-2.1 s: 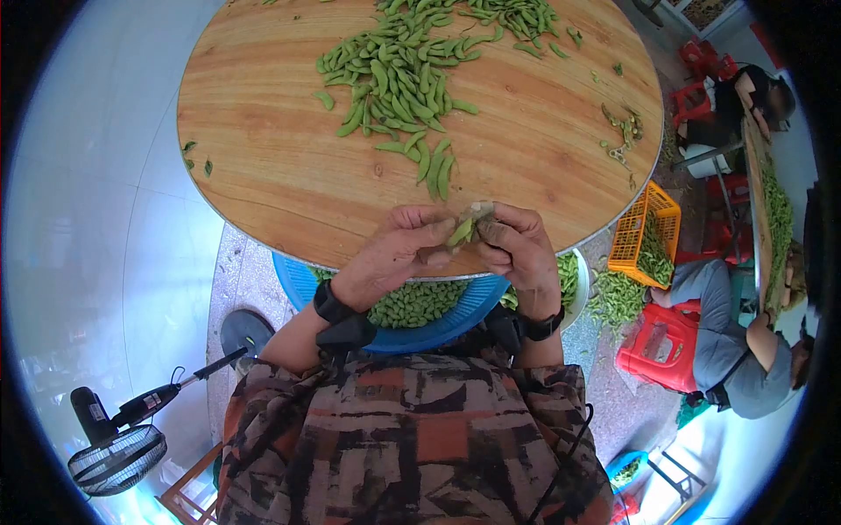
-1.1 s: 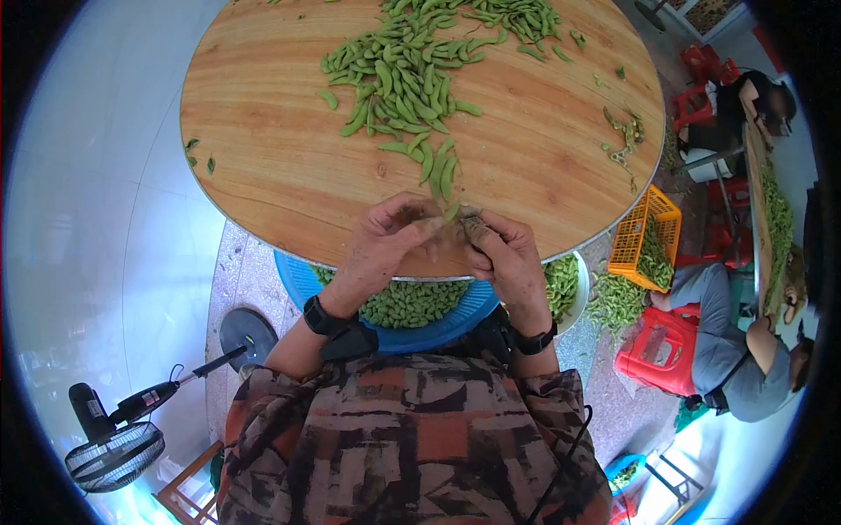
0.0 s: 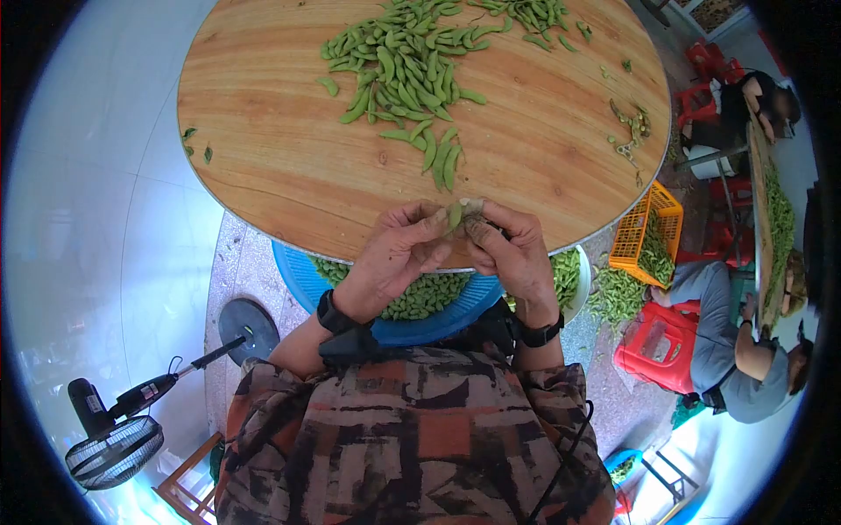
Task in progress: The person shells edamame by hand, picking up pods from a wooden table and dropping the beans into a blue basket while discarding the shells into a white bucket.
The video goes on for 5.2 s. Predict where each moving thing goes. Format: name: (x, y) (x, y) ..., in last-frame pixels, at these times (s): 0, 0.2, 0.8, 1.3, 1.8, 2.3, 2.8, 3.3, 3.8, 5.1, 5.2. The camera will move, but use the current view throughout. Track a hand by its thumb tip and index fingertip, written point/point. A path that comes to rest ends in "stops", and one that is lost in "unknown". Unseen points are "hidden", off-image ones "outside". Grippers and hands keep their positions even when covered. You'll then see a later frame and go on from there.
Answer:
green edamame pod: (455, 214) (449, 214) (444, 226) (437, 243) (437, 230) hidden hidden hidden hidden hidden hidden
green edamame pod: (451, 165) (451, 165) (451, 165) (451, 165) (451, 165) (451, 165) (453, 178) (454, 190) (454, 198) (467, 201) (466, 201)
left hand: (439, 213)/(441, 213) (447, 221)/(451, 219) (439, 229)/(440, 239) (436, 237)/(443, 259) (427, 225)/(449, 225) (432, 241)/(435, 229) (431, 172)/(431, 160) (438, 198)/(442, 190) (458, 204)/(451, 211) (446, 214)/(446, 218) (448, 217)/(449, 223)
right hand: (474, 228)/(455, 216) (466, 226)/(454, 213) (458, 226)/(451, 205) (454, 230)/(445, 200) (454, 220)/(456, 191) (592, 279)/(588, 272) (538, 215)/(532, 198) (477, 207)/(465, 186) (473, 214)/(468, 196) (474, 210)/(457, 198) (476, 211)/(458, 196)

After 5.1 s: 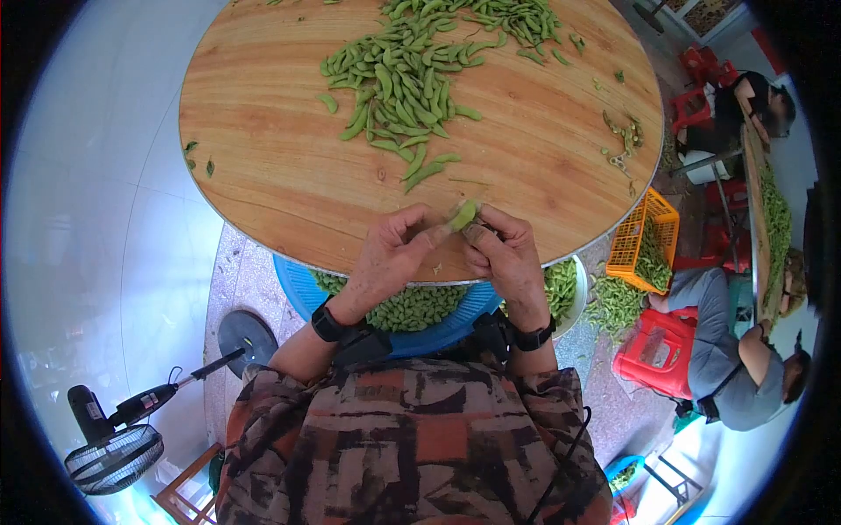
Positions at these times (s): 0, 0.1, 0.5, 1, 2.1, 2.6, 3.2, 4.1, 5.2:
green edamame pod: (463, 217) (462, 216) (464, 219) (463, 216) (440, 219) (438, 223) (569, 276) hidden hidden
green edamame pod: (423, 175) (423, 175) (423, 175) (423, 175) (423, 175) (423, 175) (423, 175) (450, 207) (440, 230)
left hand: (443, 229)/(443, 233) (445, 232)/(446, 238) (443, 235)/(442, 237) (438, 234)/(436, 229) (431, 228)/(445, 230) (430, 229)/(447, 219) (375, 196)/(440, 219) (442, 209)/(446, 199) (428, 227)/(438, 237)
right hand: (469, 225)/(453, 213) (471, 225)/(454, 211) (472, 228)/(455, 219) (471, 233)/(453, 224) (449, 247)/(447, 231) (457, 238)/(451, 217) (583, 285)/(578, 283) (516, 229)/(507, 206) (456, 240)/(449, 230)

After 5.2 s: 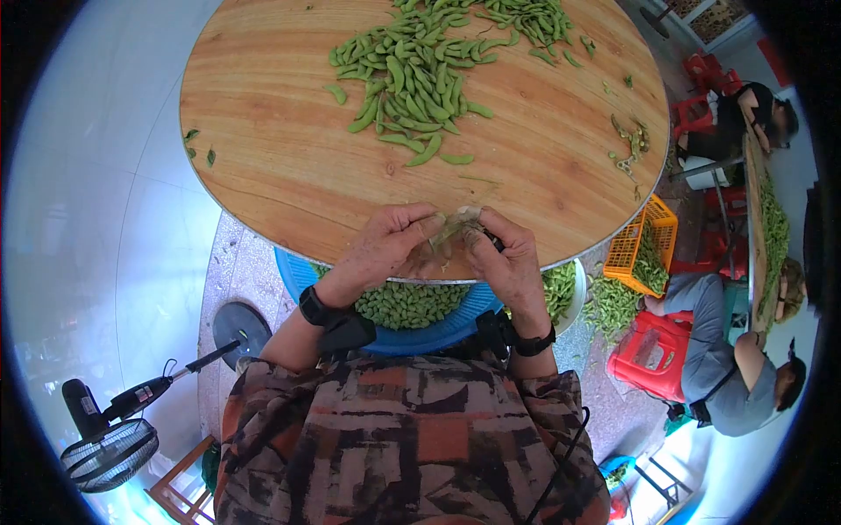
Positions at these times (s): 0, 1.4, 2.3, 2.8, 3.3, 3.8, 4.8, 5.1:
green edamame pod: (457, 159) (457, 159) (457, 159) (478, 171) (479, 192) (475, 213) (448, 209) (461, 205)
left hand: (440, 224)/(448, 236) (432, 217)/(448, 215) (437, 251)/(453, 250) (470, 178)/(468, 167) (460, 206)/(464, 194) (458, 216)/(461, 199) (443, 211)/(464, 203) (444, 212)/(464, 196)
right hand: (467, 239)/(460, 228) (470, 225)/(458, 217) (611, 279)/(604, 269) (526, 208)/(516, 194) (485, 209)/(467, 206) (485, 220)/(470, 217) (452, 235)/(456, 219) (475, 219)/(472, 207)

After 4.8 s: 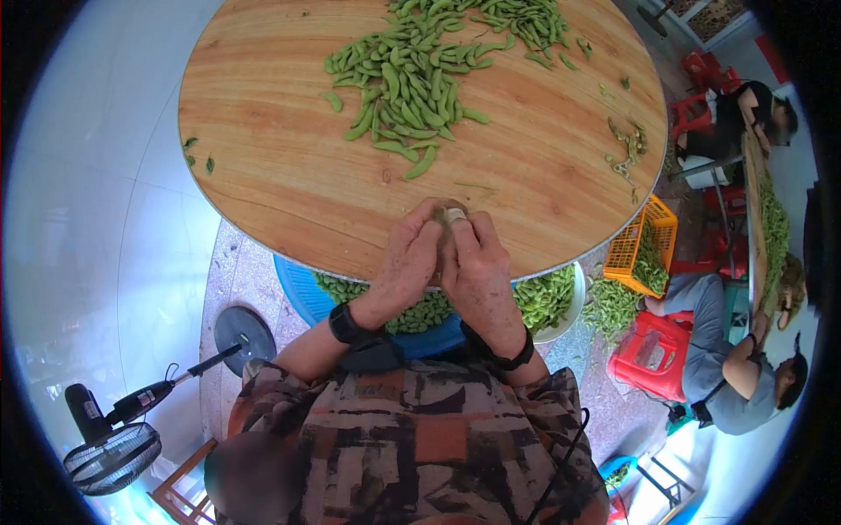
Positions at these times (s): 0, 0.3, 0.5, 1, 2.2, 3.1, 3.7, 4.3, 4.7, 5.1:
green edamame pod: (443, 217) (456, 213) (523, 237) hidden hidden hidden hidden hidden hidden hidden
green edamame pod: (423, 164) (423, 164) (423, 164) (448, 171) (453, 224) (450, 219) (571, 293) hidden hidden hidden
green edamame pod: (397, 148) (397, 148) (397, 148) (397, 148) (397, 148) (397, 148) (397, 148) (443, 202) (449, 231) (444, 226)
left hand: (438, 218)/(459, 210) (439, 220)/(459, 203) (431, 231)/(450, 225) (431, 186)/(423, 169) (459, 239)/(458, 238) (439, 224)/(458, 223) (423, 301)/(444, 295) (431, 215)/(435, 207) (432, 235)/(439, 233) (449, 231)/(444, 241)
right hand: (447, 243)/(451, 227) (469, 226)/(466, 214) (528, 250)/(522, 237) (594, 252)/(590, 233) (473, 229)/(460, 220) (467, 229)/(463, 214) (591, 294)/(584, 279) (482, 227)/(472, 204) (470, 238)/(458, 223) (462, 239)/(451, 230)

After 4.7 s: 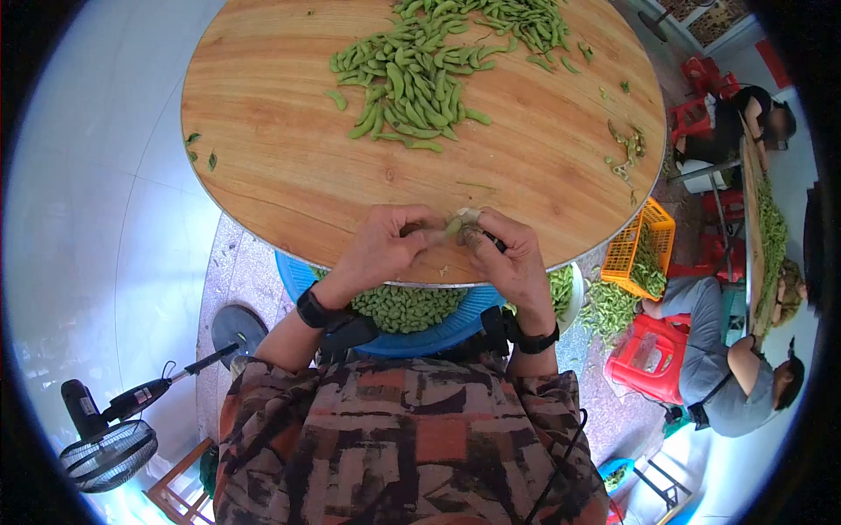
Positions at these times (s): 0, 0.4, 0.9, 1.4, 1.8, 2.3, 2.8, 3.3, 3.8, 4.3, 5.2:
green edamame pod: (452, 228) (448, 223) (442, 218) (444, 220) (573, 294) hidden hidden hidden hidden hidden hidden
green edamame pod: (426, 144) (426, 144) (426, 144) (426, 144) (426, 144) (445, 161) (458, 217) (460, 232) (443, 220) (536, 268) hidden
green edamame pod: (390, 136) (390, 136) (390, 136) (390, 136) (390, 136) (390, 136) (390, 136) (390, 136) (390, 136) (390, 136) (452, 211)
left hand: (435, 232)/(442, 230) (452, 228)/(446, 238) (434, 214)/(451, 208) (432, 219)/(449, 202) (420, 283)/(437, 273) (436, 162)/(441, 150) (445, 224)/(449, 223) (460, 238)/(461, 238) (436, 211)/(450, 211) (438, 270)/(464, 250) (431, 216)/(431, 211)
right hand: (473, 236)/(461, 221) (465, 236)/(454, 228) (459, 230)/(454, 217) (461, 230)/(449, 214) (582, 297)/(569, 284) (520, 225)/(511, 204) (475, 240)/(464, 218) (476, 238)/(466, 224) (461, 234)/(459, 222) (552, 272)/(540, 257) (462, 224)/(445, 223)

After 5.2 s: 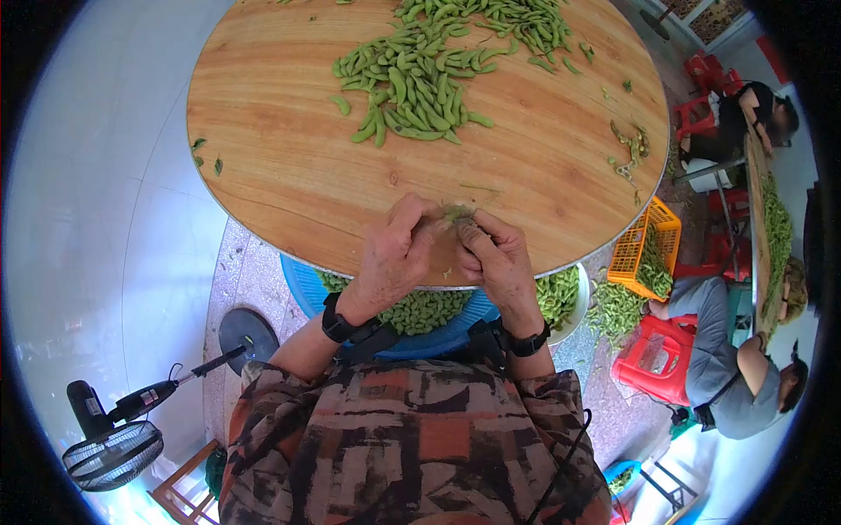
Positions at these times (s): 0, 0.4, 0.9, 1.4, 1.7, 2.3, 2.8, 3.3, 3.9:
green edamame pod: (455, 214) (455, 233) (439, 231) (529, 268) hidden hidden hidden hidden hidden
pile of green edamame pods: (407, 88) (407, 88) (407, 88) (407, 88) (407, 88) (407, 88) (407, 88) (407, 88) (443, 101)
left hand: (434, 219)/(434, 215) (440, 231)/(446, 221) (427, 238)/(437, 218) (422, 294)/(447, 277) (401, 272)/(395, 209) (487, 253)/(500, 187) (644, 297)/(643, 283) (558, 201)/(567, 189) (422, 79)/(414, 65)
right hand: (465, 227)/(448, 226) (469, 237)/(452, 233) (450, 244)/(450, 240) (543, 270)/(530, 256) (608, 285)/(601, 273) (590, 255)/(582, 235) (646, 269)/(651, 246) (651, 246)/(656, 233) (580, 204)/(579, 188)

